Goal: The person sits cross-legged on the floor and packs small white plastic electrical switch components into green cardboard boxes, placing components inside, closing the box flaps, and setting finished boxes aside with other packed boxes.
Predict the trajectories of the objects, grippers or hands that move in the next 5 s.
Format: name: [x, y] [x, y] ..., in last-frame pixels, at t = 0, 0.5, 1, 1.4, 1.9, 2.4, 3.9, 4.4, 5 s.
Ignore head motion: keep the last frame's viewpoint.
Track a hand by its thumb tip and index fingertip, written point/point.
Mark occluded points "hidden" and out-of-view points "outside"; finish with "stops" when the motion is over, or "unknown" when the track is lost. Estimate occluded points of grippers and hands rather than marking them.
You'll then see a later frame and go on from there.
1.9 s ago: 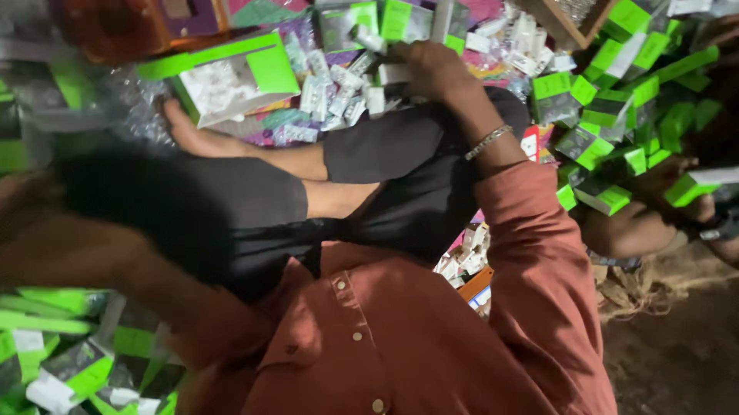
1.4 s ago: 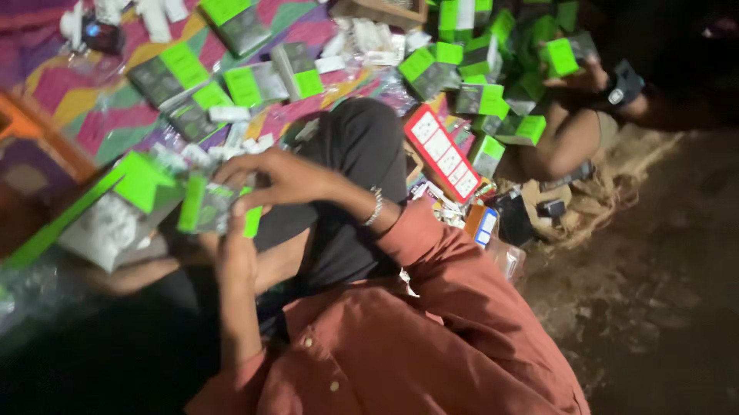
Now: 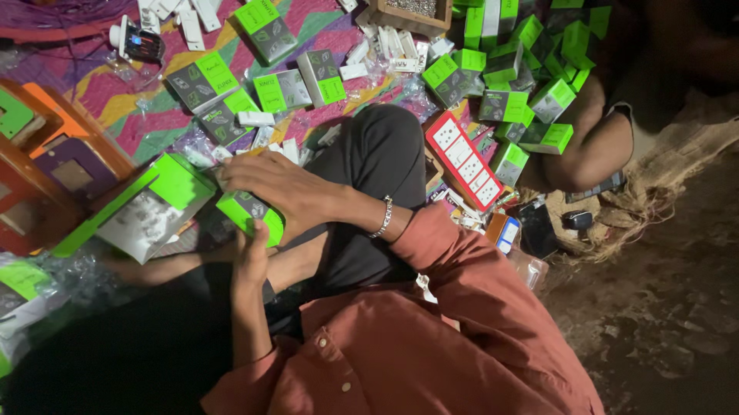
green and black cardboard box: [251, 216] [303, 112] [274, 158] [271, 177] hidden hidden hidden hidden hidden
green and black cardboard box: [321, 78] [321, 78] [321, 78] [321, 78] hidden hidden [329, 118] hidden hidden
small orange-handled tool: hidden hidden hidden hidden hidden hidden [240, 158] [224, 190] [210, 218]
left hand: [259, 222]/[253, 197] [212, 226]/[231, 185] [294, 213]/[253, 159] [287, 188]/[253, 160] outside [134, 292]/[103, 292] [285, 178]/[237, 148] outside [224, 202]/[207, 182]
right hand: [260, 248]/[222, 184] [308, 146]/[330, 123] [290, 195]/[275, 144] [290, 208]/[263, 135] unknown

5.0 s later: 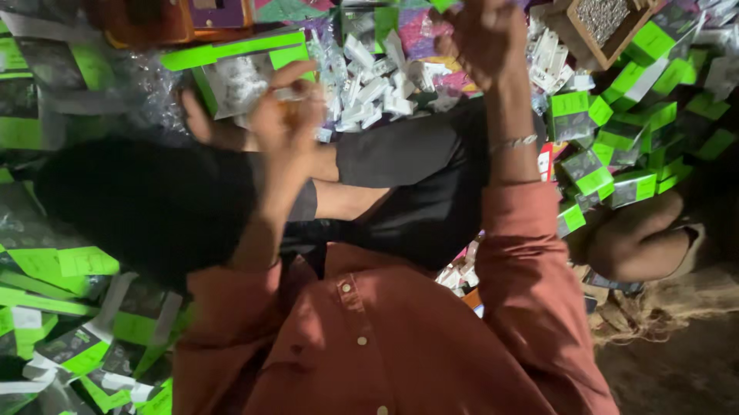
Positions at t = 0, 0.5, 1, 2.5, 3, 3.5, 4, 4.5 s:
green and black cardboard box: hidden outside outside [373, 68] [99, 98] hidden hidden hidden
green and black cardboard box: [369, 25] hidden hidden hidden hidden [374, 34] [382, 62] [382, 82]
small orange-handled tool: [291, 113] [337, 112] [355, 149] hidden hidden hidden [344, 73] hidden
left hand: [313, 105]/[307, 77] [355, 115]/[348, 108] [367, 145]/[361, 144] [405, 122]/[370, 45] [207, 115]/[141, 67] unknown
right hand: [471, 23]/outside [347, 8]/outside outside [509, 56]/outside unknown

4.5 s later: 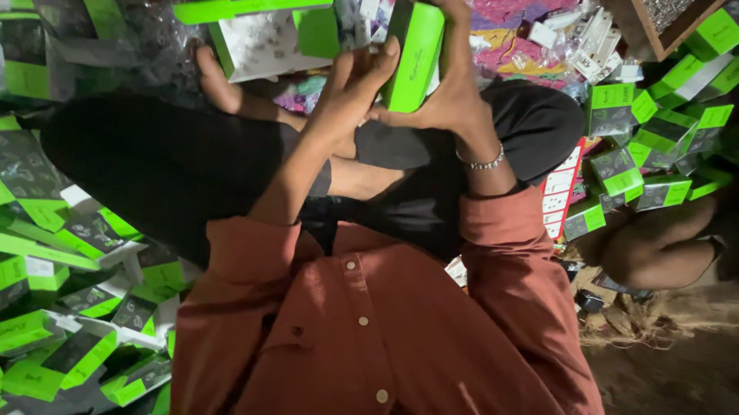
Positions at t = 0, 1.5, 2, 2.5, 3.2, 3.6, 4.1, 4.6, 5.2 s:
green and black cardboard box: hidden hidden hidden [428, 34] [492, 26] [364, 91] hidden hidden hidden
green and black cardboard box: outside outside outside outside outside outside outside outside [502, 25]
small orange-handled tool: hidden hidden hidden hidden [272, 67] [337, 98] hidden hidden hidden
left hand: [386, 52]/[382, 59] [26, 147]/outside [156, 129]/[131, 108] [364, 70]/[363, 48] [295, 50]/[303, 43] [382, 121]/[364, 68] unknown

